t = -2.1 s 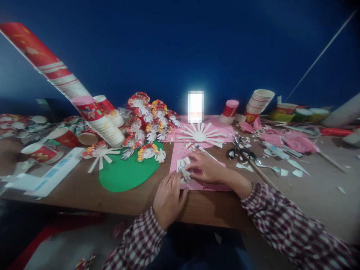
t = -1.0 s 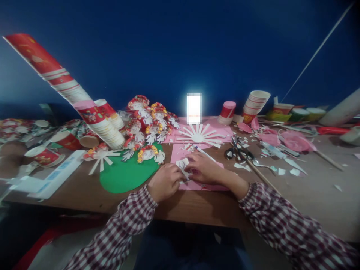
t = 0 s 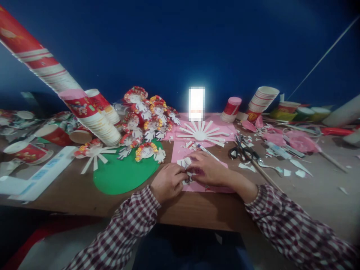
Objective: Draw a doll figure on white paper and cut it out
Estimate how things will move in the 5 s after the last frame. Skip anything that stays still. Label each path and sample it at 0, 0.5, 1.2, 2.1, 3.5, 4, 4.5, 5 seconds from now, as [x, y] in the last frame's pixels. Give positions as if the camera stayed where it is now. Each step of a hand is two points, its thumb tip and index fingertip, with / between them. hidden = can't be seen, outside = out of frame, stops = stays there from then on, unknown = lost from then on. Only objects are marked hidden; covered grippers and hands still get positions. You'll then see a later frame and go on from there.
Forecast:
ballpoint pen: hidden hidden hidden [259, 153] [206, 142] [202, 147] stops
right hand: [192, 177]/[187, 171] [192, 178]/[185, 166] [191, 179]/[186, 166] [255, 152]/[254, 151] [194, 151]/[196, 151] [190, 154]/[191, 158] stops

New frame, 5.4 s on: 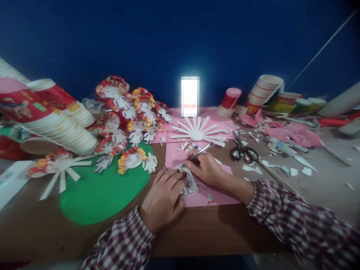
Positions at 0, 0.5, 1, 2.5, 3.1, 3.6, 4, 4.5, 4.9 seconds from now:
right hand: [188, 162]/[186, 166] [188, 162]/[186, 167] [188, 163]/[187, 167] [189, 165]/[189, 166] [190, 166]/[189, 165] [192, 158]/[191, 160] [193, 165]/[191, 167] [192, 166]/[189, 169] [191, 166]/[188, 169]

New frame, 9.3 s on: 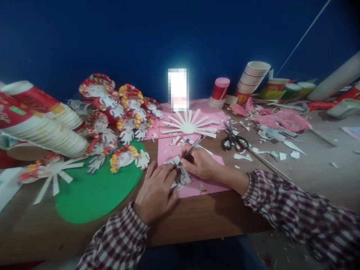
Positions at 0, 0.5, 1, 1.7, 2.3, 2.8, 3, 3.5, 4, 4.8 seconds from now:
ballpoint pen: [191, 149] [191, 149] [191, 149] [200, 149] [197, 151] stops

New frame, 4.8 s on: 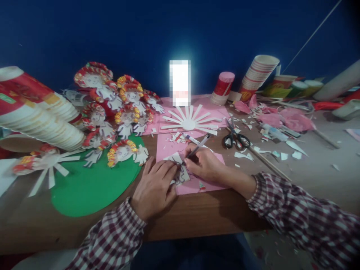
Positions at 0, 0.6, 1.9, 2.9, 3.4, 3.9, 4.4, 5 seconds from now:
ballpoint pen: [196, 149] [197, 149] [196, 148] [196, 148] [195, 148] [201, 145] [206, 181] [203, 182]
right hand: [187, 161]/[186, 161] [188, 160]/[185, 160] [186, 160]/[185, 160] [187, 162]/[186, 162] [187, 162]/[186, 163] [188, 158]/[188, 159] [193, 170]/[188, 171] [189, 173]/[187, 173]

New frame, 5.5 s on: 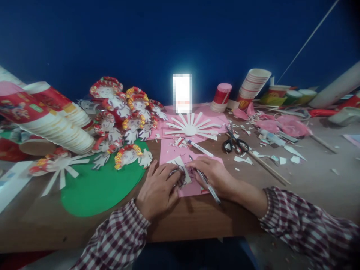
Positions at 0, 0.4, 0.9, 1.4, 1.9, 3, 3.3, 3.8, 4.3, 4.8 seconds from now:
ballpoint pen: [205, 181] [210, 150] [202, 156] stops
right hand: [194, 172]/[187, 169] [192, 158]/[189, 162] [191, 164]/[191, 169] [190, 165]/[189, 169] [190, 166]/[190, 168] [191, 167]/[192, 171] stops

